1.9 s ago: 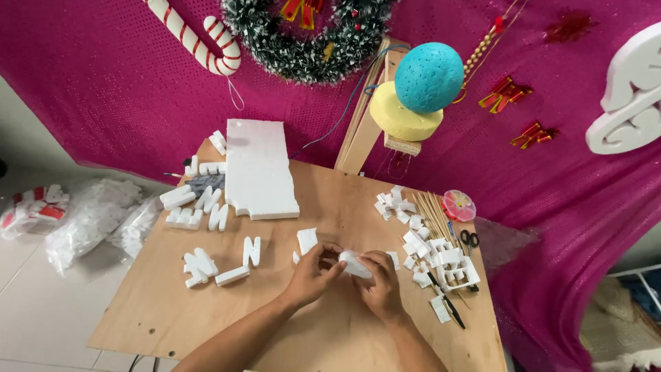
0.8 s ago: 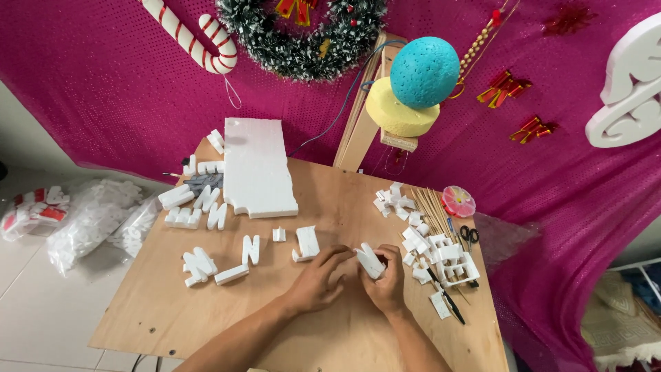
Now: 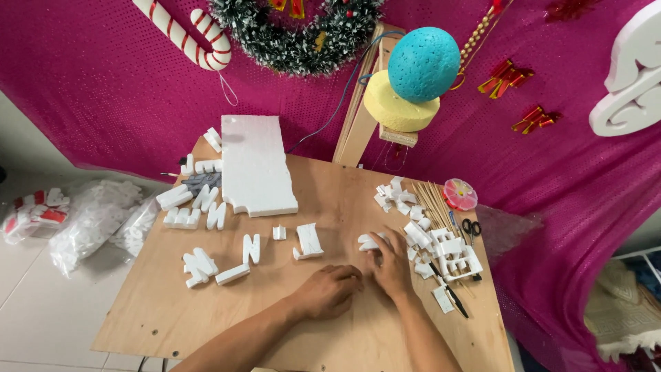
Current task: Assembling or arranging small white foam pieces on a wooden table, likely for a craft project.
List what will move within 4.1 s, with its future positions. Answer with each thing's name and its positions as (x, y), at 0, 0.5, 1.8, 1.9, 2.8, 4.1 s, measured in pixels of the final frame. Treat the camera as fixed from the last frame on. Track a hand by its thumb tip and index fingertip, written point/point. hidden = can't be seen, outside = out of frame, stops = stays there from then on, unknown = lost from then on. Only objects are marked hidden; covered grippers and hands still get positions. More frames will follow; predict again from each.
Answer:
white foam letter N: (370, 242) (369, 225) (347, 203) stops
left hand: (349, 294)/(359, 290) (353, 304)/(362, 293) (360, 292)/(365, 288) stops
right hand: (371, 251)/(370, 234) (370, 235)/(370, 222) (353, 208)/(350, 197) stops

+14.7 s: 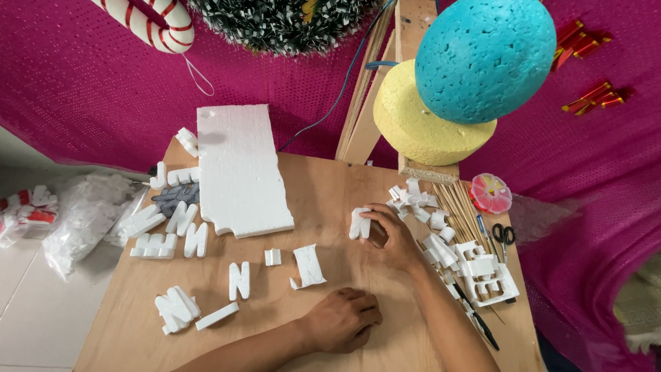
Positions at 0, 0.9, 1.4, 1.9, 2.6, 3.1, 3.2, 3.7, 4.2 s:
white foam letter N: (360, 223) (360, 225) (359, 226) (359, 228) (363, 243) (392, 283) (392, 291) (374, 290) (370, 291)
left hand: (368, 326)/(374, 321) (370, 327)/(374, 321) (369, 326)/(375, 321) (368, 326)/(374, 323) (366, 327)/(372, 323) (356, 324)/(359, 314) (350, 316)/(356, 298) (354, 306)/(363, 295) (353, 308)/(347, 304)
right hand: (361, 242)/(361, 215) (361, 242)/(361, 218) (362, 243)/(361, 219) (362, 245)/(361, 221) (363, 259)/(364, 235) (386, 302)/(406, 276) (388, 311)/(409, 282) (370, 307)/(381, 281) (367, 309)/(376, 284)

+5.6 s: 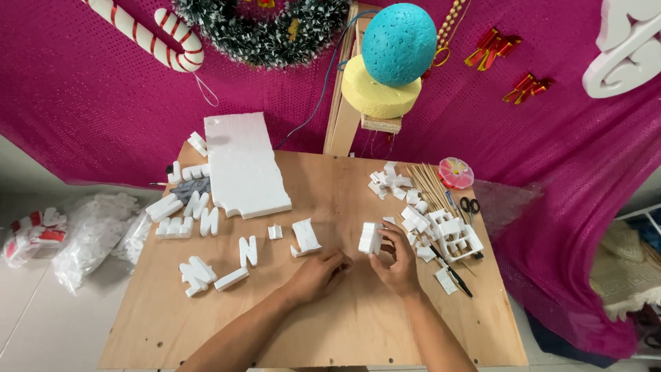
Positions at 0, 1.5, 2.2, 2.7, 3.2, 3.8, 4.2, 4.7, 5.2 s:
white foam letter N: (370, 239) (362, 216) (349, 202) (344, 200) (344, 202) stops
left hand: (347, 272)/(347, 266) (342, 272)/(359, 256) (372, 264)/(370, 260) (372, 268)/(371, 263) (371, 268)/(371, 264) (372, 267)/(371, 264) (371, 269)/(370, 264) stops
right hand: (369, 255)/(379, 232) (370, 227)/(364, 216) (350, 215)/(353, 202) stops

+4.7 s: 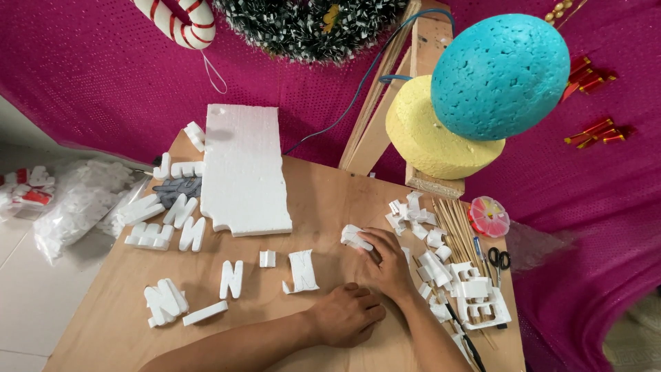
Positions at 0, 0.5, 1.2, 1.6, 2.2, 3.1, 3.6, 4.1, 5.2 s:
left hand: (373, 322)/(371, 317) (368, 323)/(376, 318) (360, 323)/(367, 327) (359, 330)/(369, 329) (358, 323)/(367, 328) stops

